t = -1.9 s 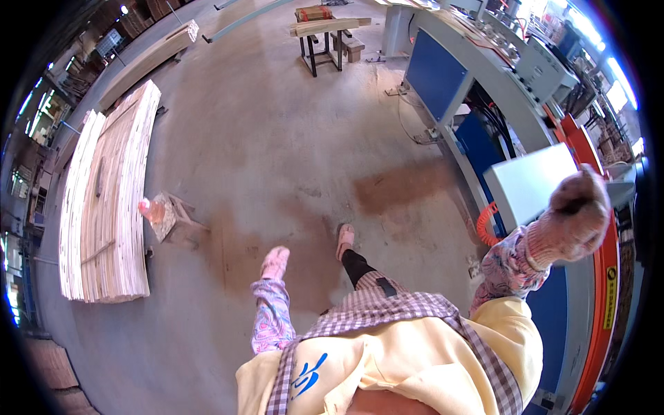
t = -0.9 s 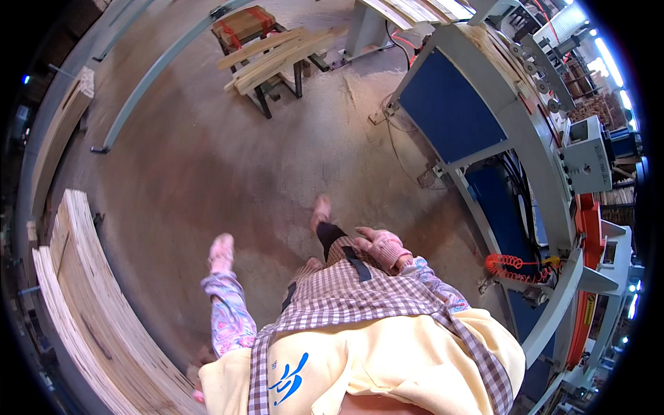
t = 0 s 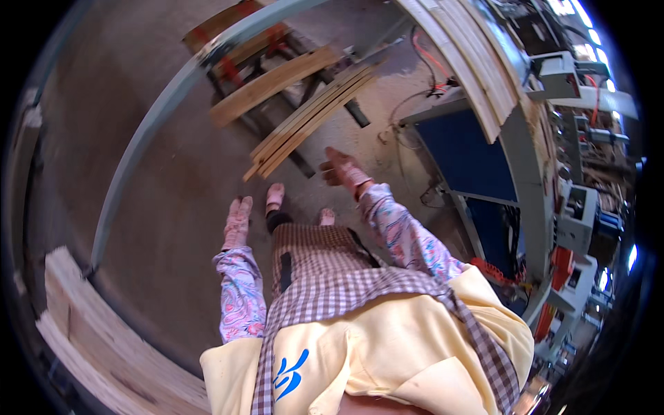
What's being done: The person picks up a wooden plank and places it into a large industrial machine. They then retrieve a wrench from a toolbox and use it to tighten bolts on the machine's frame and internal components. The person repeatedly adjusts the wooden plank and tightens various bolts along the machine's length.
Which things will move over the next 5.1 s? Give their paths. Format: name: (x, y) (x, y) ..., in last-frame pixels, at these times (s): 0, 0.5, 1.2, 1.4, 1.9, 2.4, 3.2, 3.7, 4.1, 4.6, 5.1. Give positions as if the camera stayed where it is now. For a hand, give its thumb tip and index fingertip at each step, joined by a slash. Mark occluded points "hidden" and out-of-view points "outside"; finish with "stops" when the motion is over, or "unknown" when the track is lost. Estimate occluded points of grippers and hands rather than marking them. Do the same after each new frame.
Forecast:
finger-jointed wooden plank: (311, 122) (319, 129) (327, 141) (332, 150) (377, 212) (432, 323) (443, 379) (448, 388) (443, 376) (388, 389) (459, 392)
left hand: (246, 200)/(241, 199) (262, 183)/(254, 177) (253, 187)/(245, 182) (236, 182)/(240, 188) (306, 221)/(309, 217) (424, 353)/(445, 330) (453, 385)/(459, 382) (465, 392)/(464, 396) (469, 371)/(468, 366) (454, 382)/(453, 380) (465, 354)/(464, 352)
right hand: (328, 149)/(326, 155) (321, 127)/(316, 137) (324, 142)/(322, 145) (333, 154)/(330, 154) (400, 223)/(394, 217) (428, 326)/(428, 321) (431, 379)/(436, 372) (437, 393)/(438, 388) (438, 389)/(439, 384) (389, 396)/(387, 393) (456, 398)/(456, 395)

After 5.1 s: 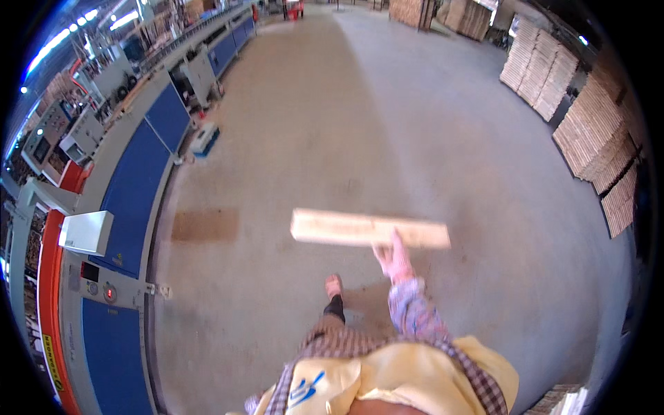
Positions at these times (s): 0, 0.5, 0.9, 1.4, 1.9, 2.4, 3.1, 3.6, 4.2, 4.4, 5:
finger-jointed wooden plank: (370, 230) (337, 91) (310, 58) (309, 39) (289, 29) (335, 52) (299, 29) (309, 22) (293, 8) (290, 6) outside
left hand: (273, 363)/(273, 363) (312, 148)/(311, 148) (271, 214)/(269, 216) (268, 101)/(267, 103) (274, 87)/(272, 91) (274, 64)/(275, 64) (273, 47)/(274, 49) (278, 29)/(279, 30) (276, 31)/(276, 33) (275, 26)/(275, 27) (284, 3)/(283, 2)
right hand: (397, 232)/(389, 230) (364, 94)/(357, 100) (327, 54)/(323, 60) (315, 36)/(314, 40) (294, 26)/(294, 29) (339, 49)/(339, 52) (303, 27)/(302, 29) (314, 19)/(312, 21) (296, 6)/(296, 8) (294, 3)/(294, 5) outside

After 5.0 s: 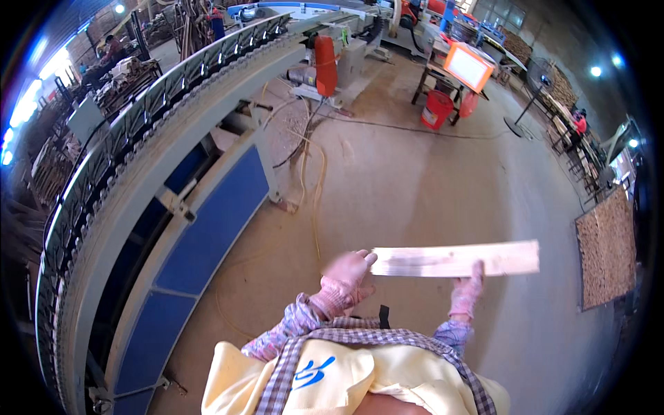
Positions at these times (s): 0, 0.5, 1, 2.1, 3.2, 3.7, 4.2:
finger-jointed wooden plank: (454, 260) (368, 113) (382, 78) (305, 30) (304, 37) (290, 45) (283, 53)
left hand: (366, 291)/(366, 260) (360, 138)/(351, 109) (372, 80)/(369, 66) (305, 28)/(301, 25) (308, 28)/(302, 29) (304, 30)/(299, 28) (303, 32)/(298, 30)
right hand: (476, 263)/(472, 258) (392, 108)/(387, 113) (421, 70)/(419, 74) (330, 20)/(330, 22) (321, 24)/(322, 24) (308, 26)/(310, 28) (301, 27)/(302, 30)

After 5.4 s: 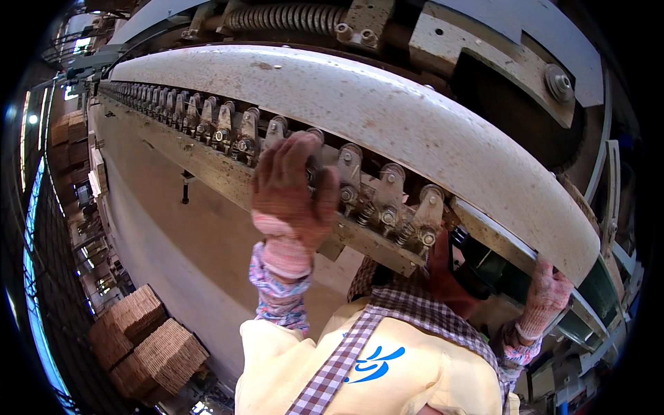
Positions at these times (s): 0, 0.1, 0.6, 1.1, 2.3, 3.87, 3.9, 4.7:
left hand: (329, 164)/(303, 141) (336, 160)/(313, 139) (333, 157)/(313, 133) (335, 163)/(309, 139) (336, 160)/(317, 139) (236, 120)/(213, 107) (236, 119)/(213, 106) (264, 121)/(228, 105)
right hand: (542, 257)/(551, 257) (544, 260)/(552, 260) (549, 279)/(558, 273) (542, 268)/(555, 260) (518, 247)/(539, 235) (517, 244)/(535, 229) (517, 243)/(535, 228) (504, 237)/(523, 226)

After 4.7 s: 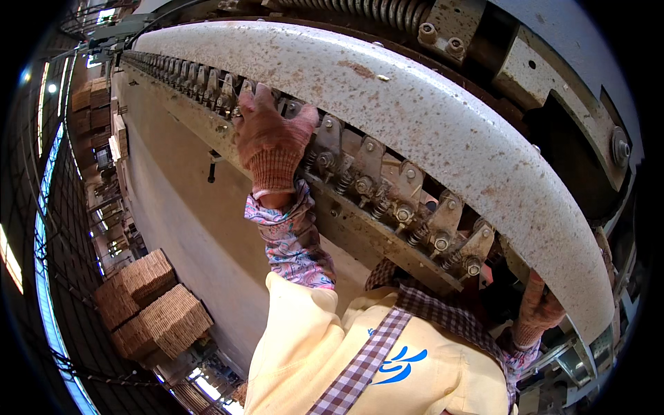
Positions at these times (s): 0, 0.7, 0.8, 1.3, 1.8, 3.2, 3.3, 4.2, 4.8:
finger-jointed wooden plank: (392, 169) (391, 165) (392, 165) (430, 132) (448, 80) stops
pair of pink work gloves: hidden hidden hidden hidden (430, 327) (294, 354) (290, 346) (293, 320) (244, 298)
left hand: (309, 111)/(267, 88) (339, 131)/(295, 98) (336, 128)/(292, 96) (357, 154)/(317, 114) (453, 344)/(471, 323) (266, 334)/(288, 328) (263, 323)/(284, 319) (251, 280)/(272, 277) (225, 287)/(231, 277)
right hand: (536, 272)/(554, 265) (542, 267)/(556, 258) (542, 267)/(556, 258) (545, 264)/(547, 265) (478, 323)/(458, 308) (282, 346)/(277, 350) (279, 340)/(271, 340) (265, 333)/(263, 312) (226, 295)/(218, 293)

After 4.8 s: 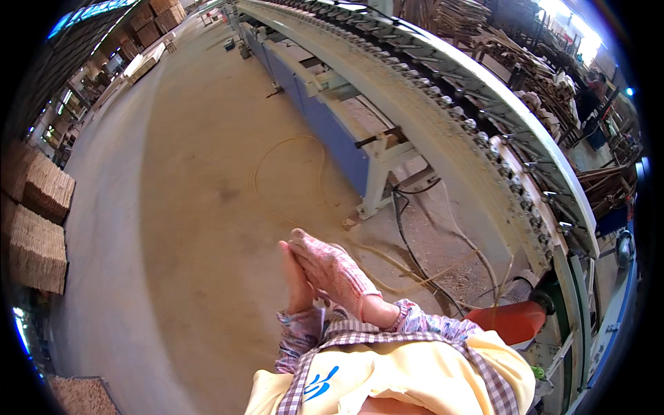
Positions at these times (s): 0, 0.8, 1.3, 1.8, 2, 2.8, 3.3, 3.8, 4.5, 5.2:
pair of pink work gloves: (330, 272) (212, 148) (188, 113) (215, 94) (219, 80) (201, 56) (203, 41) (196, 38) (201, 27) (204, 35)
left hand: (284, 247)/(306, 241) (180, 146)/(198, 142) (178, 104)/(187, 105) (194, 77)/(197, 77) (205, 70)/(209, 71) (193, 89)/(193, 93) (201, 42)/(202, 44) (194, 40)/(194, 40) (202, 24)/(201, 26) (207, 36)/(208, 37)
right hand: (329, 247)/(301, 239) (199, 144)/(194, 140) (184, 119)/(190, 101) (215, 91)/(217, 91) (221, 76)/(222, 77) (202, 55)/(202, 55) (201, 38)/(203, 39) (195, 36)/(195, 36) (202, 27)/(201, 27) (206, 32)/(208, 34)

